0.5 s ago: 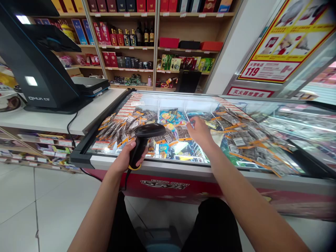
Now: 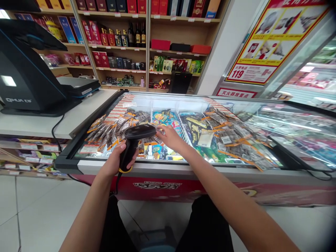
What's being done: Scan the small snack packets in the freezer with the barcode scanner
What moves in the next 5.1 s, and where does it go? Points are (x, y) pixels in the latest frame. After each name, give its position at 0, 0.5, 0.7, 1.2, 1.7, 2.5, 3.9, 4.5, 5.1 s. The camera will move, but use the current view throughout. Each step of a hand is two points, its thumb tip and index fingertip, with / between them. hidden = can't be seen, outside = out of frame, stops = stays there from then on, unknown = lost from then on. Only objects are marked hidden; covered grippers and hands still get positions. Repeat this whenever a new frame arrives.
orange-edged snack packet: (156, 133) (158, 140) (158, 140) (158, 140) (158, 140) (158, 140) hidden hidden hidden
orange-edged snack packet: hidden hidden (209, 116) (208, 114) (180, 108) (168, 117) (141, 120) hidden hidden
orange-edged snack packet: hidden hidden hidden hidden hidden (219, 153) (219, 153) (222, 152) (164, 121)
right hand: (152, 131)/(152, 129) (202, 120)/(209, 118) (202, 119)/(205, 116) (207, 119)/(211, 116) (181, 110)/(181, 106) (166, 120)/(173, 119) (134, 128)/(137, 113) (210, 150)/(222, 146) (163, 120)/(159, 116)

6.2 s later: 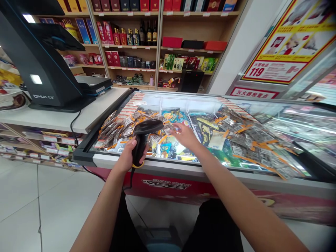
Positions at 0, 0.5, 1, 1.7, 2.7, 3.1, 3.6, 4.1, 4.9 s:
orange-edged snack packet: hidden hidden (230, 125) (187, 122) (171, 129) hidden hidden hidden hidden
orange-edged snack packet: hidden hidden hidden hidden hidden hidden (216, 121) (193, 116) (182, 125)
right hand: (170, 130)/(170, 125) (215, 127)/(227, 120) (222, 124)/(231, 116) (187, 112)/(186, 102) (173, 130)/(174, 131) (189, 122)/(189, 119) (205, 125)/(210, 122) (188, 118)/(187, 116) (178, 125)/(178, 124)

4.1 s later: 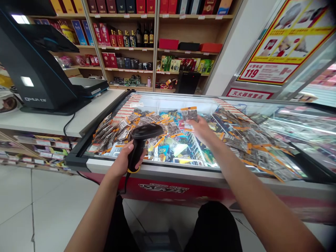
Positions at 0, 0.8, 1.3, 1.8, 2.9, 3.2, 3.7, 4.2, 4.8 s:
orange-edged snack packet: (189, 118) (177, 128) (170, 127) (172, 132) (172, 132) (172, 132) hidden hidden hidden
orange-edged snack packet: hidden hidden hidden (237, 140) (219, 139) (195, 123) (179, 127) (181, 127) (177, 127)
left hand: (134, 142)/(143, 148) (131, 141)/(142, 147) (132, 141)/(142, 147) (133, 143)/(143, 148) (133, 144)/(139, 150) (133, 143)/(142, 148) (138, 145)/(144, 153) stops
right hand: (184, 120)/(184, 118) (175, 127)/(174, 125) (173, 117)/(181, 109) (222, 136)/(233, 134) (211, 142)/(220, 140) (192, 125)/(194, 125) (181, 122)/(175, 124) (182, 123)/(178, 124) (178, 122)/(177, 127)

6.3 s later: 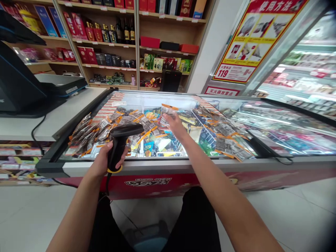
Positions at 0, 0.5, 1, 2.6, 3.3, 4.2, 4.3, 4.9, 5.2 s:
black handheld barcode scanner: (121, 141) (135, 136) (132, 136) (132, 136) (133, 137) (131, 136) stops
orange-edged snack packet: hidden hidden hidden (197, 111) (189, 118) (163, 123) (162, 125) (167, 118) (150, 115)
left hand: (114, 142)/(125, 148) (130, 136)/(139, 143) (127, 137)/(133, 144) (128, 137)/(134, 144) (129, 138)/(134, 146) (125, 137)/(133, 142) stops
right hand: (161, 113)/(160, 115) (171, 114)/(166, 112) unknown

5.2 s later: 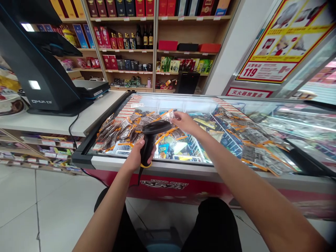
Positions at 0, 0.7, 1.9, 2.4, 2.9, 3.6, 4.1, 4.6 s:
orange-edged snack packet: hidden (216, 122) (180, 128) (163, 126) hidden hidden hidden hidden
orange-edged snack packet: hidden hidden hidden hidden (223, 116) (199, 126) (195, 122) (181, 127)
left hand: (145, 138)/(154, 142) (147, 139)/(154, 144) (144, 139)/(152, 144) (139, 136)/(147, 142) (143, 137)/(149, 144) (144, 138)/(149, 143) (145, 138)/(151, 142) (146, 139)/(153, 144)
right hand: (169, 119)/(170, 115) (209, 123)/(210, 121) (176, 128)/(179, 125) (160, 118)/(162, 112) (213, 118)/(219, 114) (190, 127)/(195, 128) (187, 124)/(196, 116) (176, 131)/(180, 120)

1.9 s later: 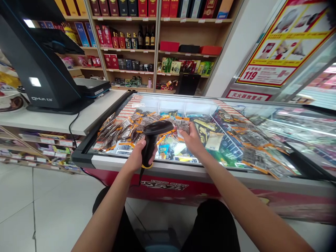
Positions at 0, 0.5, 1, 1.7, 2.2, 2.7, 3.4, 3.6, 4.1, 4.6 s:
orange-edged snack packet: (182, 129) (164, 126) hidden hidden hidden hidden hidden hidden hidden hidden
orange-edged snack packet: hidden hidden (225, 118) (200, 127) (197, 123) (183, 128) (179, 121) (181, 128) (187, 149) (187, 149)
orange-edged snack packet: hidden hidden hidden hidden hidden hidden hidden hidden (250, 138) (205, 128)
right hand: (178, 129)/(181, 126) (162, 118)/(164, 112) (215, 120)/(221, 116) (192, 128)/(196, 129) (189, 126)/(198, 117) (178, 132)/(182, 121) (175, 128)/(174, 115) (174, 134)/(169, 122) (237, 137)/(244, 131) (214, 120)/(199, 125)

